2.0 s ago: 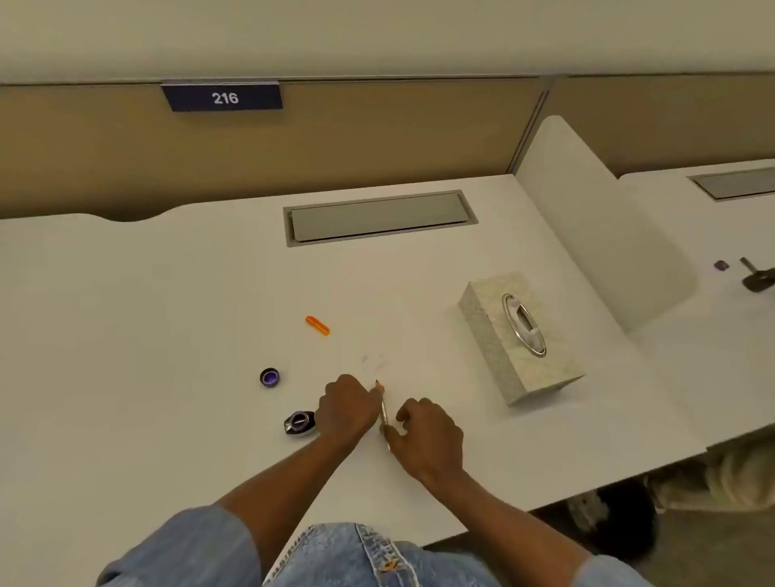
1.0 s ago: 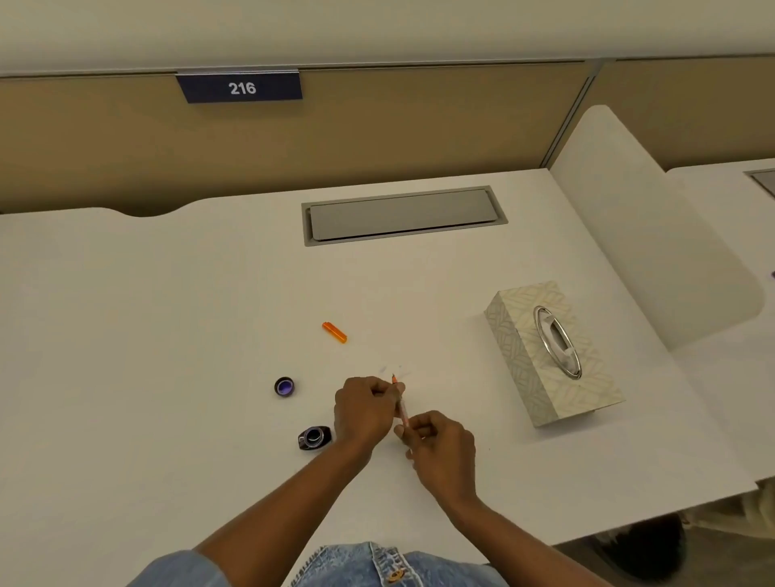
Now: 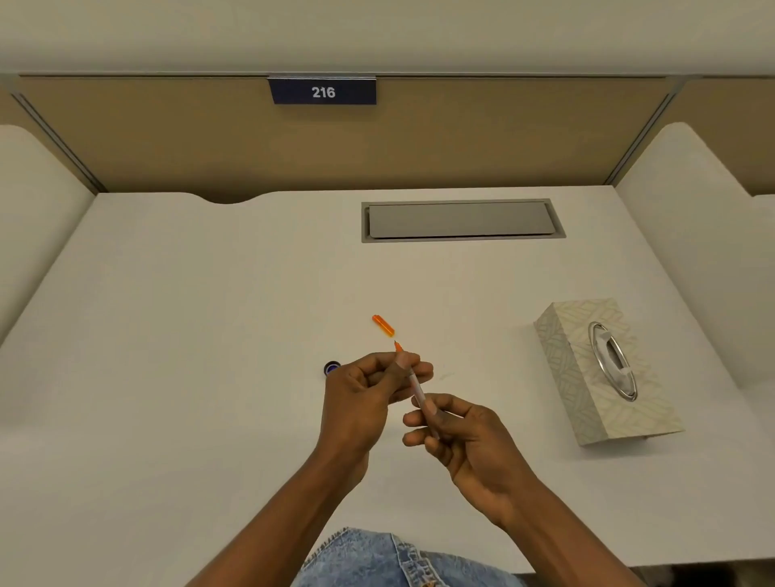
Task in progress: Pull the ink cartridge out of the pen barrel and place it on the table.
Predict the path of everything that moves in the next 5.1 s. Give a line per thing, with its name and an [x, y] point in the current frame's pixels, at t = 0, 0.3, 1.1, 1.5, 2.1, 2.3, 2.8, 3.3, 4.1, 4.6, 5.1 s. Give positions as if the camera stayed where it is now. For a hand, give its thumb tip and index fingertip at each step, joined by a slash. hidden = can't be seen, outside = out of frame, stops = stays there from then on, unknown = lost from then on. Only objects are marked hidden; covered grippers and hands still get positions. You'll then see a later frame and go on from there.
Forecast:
orange pen nib section with ink cartridge: [406, 364] [386, 377] [368, 390] [372, 397] [358, 395] [363, 396] stops
translucent pen barrel: [420, 397] [408, 421] [389, 438] [386, 437] [381, 437] [382, 439] [382, 438] [385, 432] [384, 434] [388, 447] [386, 443]
left hand: [399, 354]/[415, 359] [373, 370]/[402, 371] [358, 384]/[380, 392] [362, 393]/[384, 397] [349, 390]/[374, 391] [353, 391]/[375, 391] [354, 390]/[377, 390] [360, 389]/[383, 390] [356, 387]/[379, 388] stops
right hand: [425, 404]/[410, 404] [415, 407]/[390, 411] [386, 428]/[366, 435] [386, 438]/[371, 437] [391, 435]/[375, 442] [385, 449]/[376, 447] [383, 449]/[377, 445] [386, 446]/[378, 445] [386, 443]/[375, 444] [393, 440]/[376, 440] [394, 441]/[378, 444]

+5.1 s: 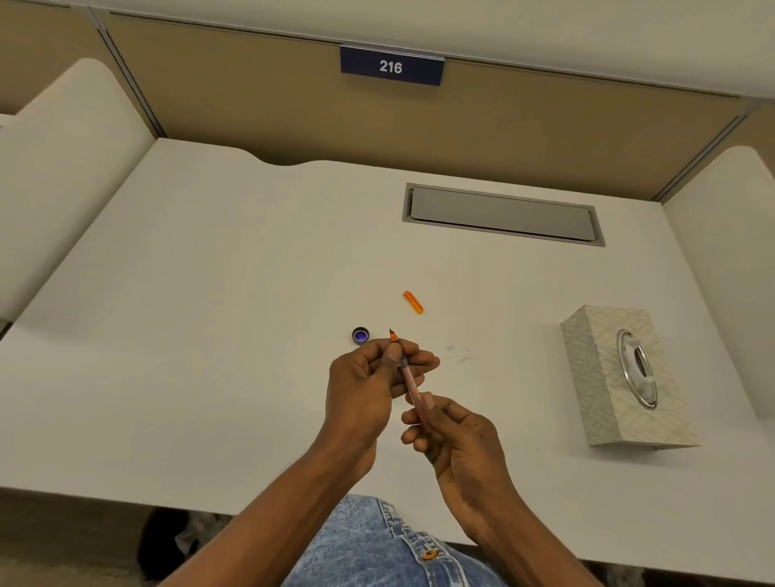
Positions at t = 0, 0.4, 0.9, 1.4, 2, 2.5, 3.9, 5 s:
translucent pen barrel: [417, 399] [415, 403] [413, 407] [417, 412] [420, 417] [417, 411] [417, 398] [432, 436]
left hand: [392, 347]/[414, 351] [392, 348]/[413, 354] [391, 353]/[413, 358] [395, 357]/[416, 362] [396, 357]/[417, 363] [395, 352]/[418, 357] [396, 344]/[418, 350] [379, 342]/[395, 346]
right hand: [425, 398]/[407, 400] [418, 410]/[410, 402] [420, 413]/[408, 408] [421, 415]/[407, 410] [430, 409]/[405, 413] [422, 409]/[406, 407] [422, 402]/[409, 399] [438, 442]/[432, 437]

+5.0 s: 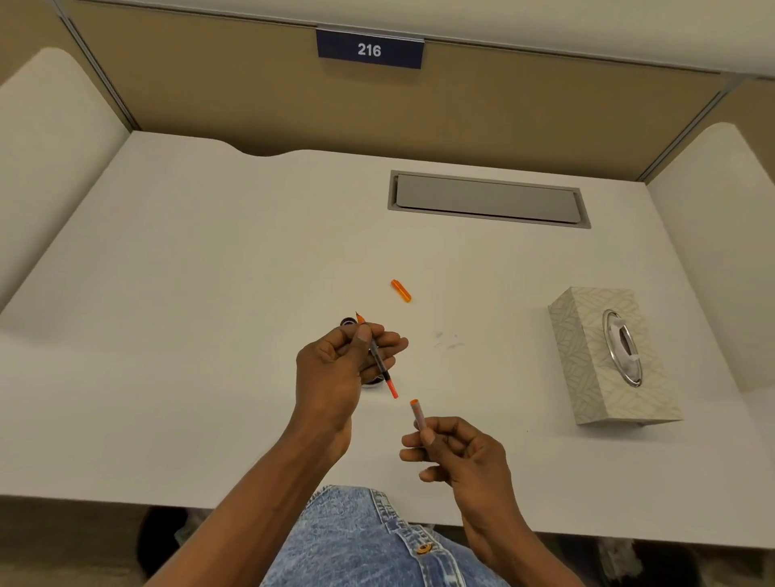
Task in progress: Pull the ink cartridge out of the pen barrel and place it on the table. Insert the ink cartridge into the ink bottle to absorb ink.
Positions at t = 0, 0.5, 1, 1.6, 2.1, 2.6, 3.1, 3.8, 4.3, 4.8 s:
orange pen nib section with ink cartridge: [377, 356] [375, 388] [372, 399] [375, 404] [375, 405] [375, 406] [375, 411] [382, 396] [382, 381] [379, 377]
translucent pen barrel: [420, 422] [450, 396] [466, 367] stops
left hand: [364, 331]/[380, 334] [365, 362]/[377, 365] [363, 373]/[376, 374] [367, 376]/[378, 376] [365, 376]/[376, 378] [365, 377]/[376, 378] [357, 382]/[378, 386] [369, 382]/[390, 384] [381, 370]/[402, 382] [379, 370]/[400, 380]
right hand: [427, 428]/[421, 423] [449, 395]/[449, 396] [465, 376]/[468, 376] [462, 379]/[466, 381] [459, 379]/[466, 380] [457, 378]/[467, 384] [434, 400]/[440, 401] [400, 419]/[407, 423] [398, 394]/[402, 400] [388, 382]/[395, 388]

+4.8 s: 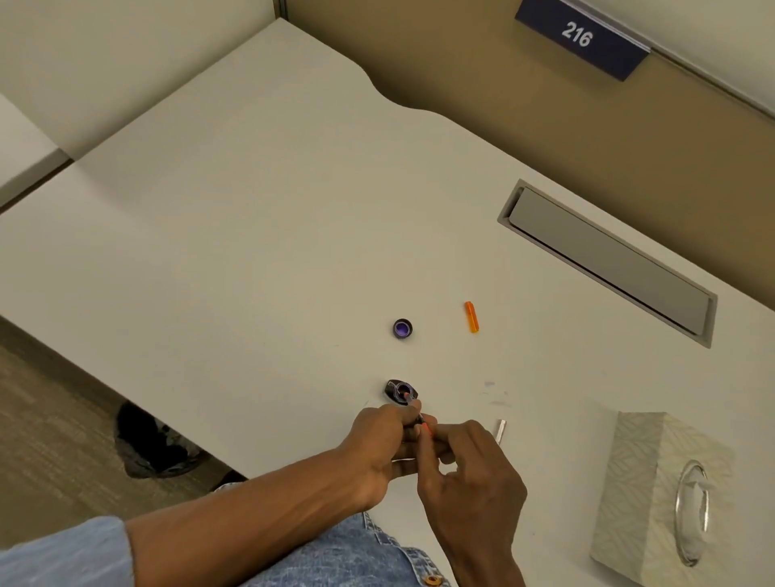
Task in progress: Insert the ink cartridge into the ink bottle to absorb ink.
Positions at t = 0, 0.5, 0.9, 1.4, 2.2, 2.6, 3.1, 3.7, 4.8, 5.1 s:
left hand: [420, 405]/[436, 425] [413, 398]/[431, 416] [409, 397]/[429, 408] stops
right hand: [427, 428]/[431, 438] [421, 412]/[428, 422] [420, 408]/[425, 415] [419, 412]/[423, 419] [411, 417]/[415, 404] [413, 413]/[418, 421] [418, 415]/[419, 422] [416, 419]/[418, 422] [416, 423]/[413, 414] [411, 418]/[413, 421]

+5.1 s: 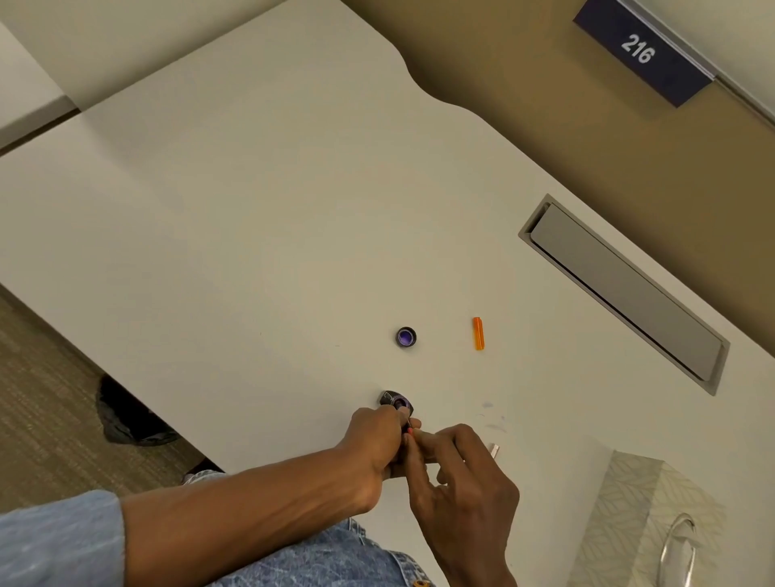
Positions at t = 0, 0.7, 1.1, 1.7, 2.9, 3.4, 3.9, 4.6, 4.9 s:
right hand: [407, 441]/[408, 445] [406, 438]/[412, 437] [409, 440]/[409, 437] [410, 441]/[409, 432] [407, 444]/[410, 431] [406, 443]/[408, 428] [404, 439]/[409, 437] [402, 439]/[407, 431] [409, 442]/[408, 428]

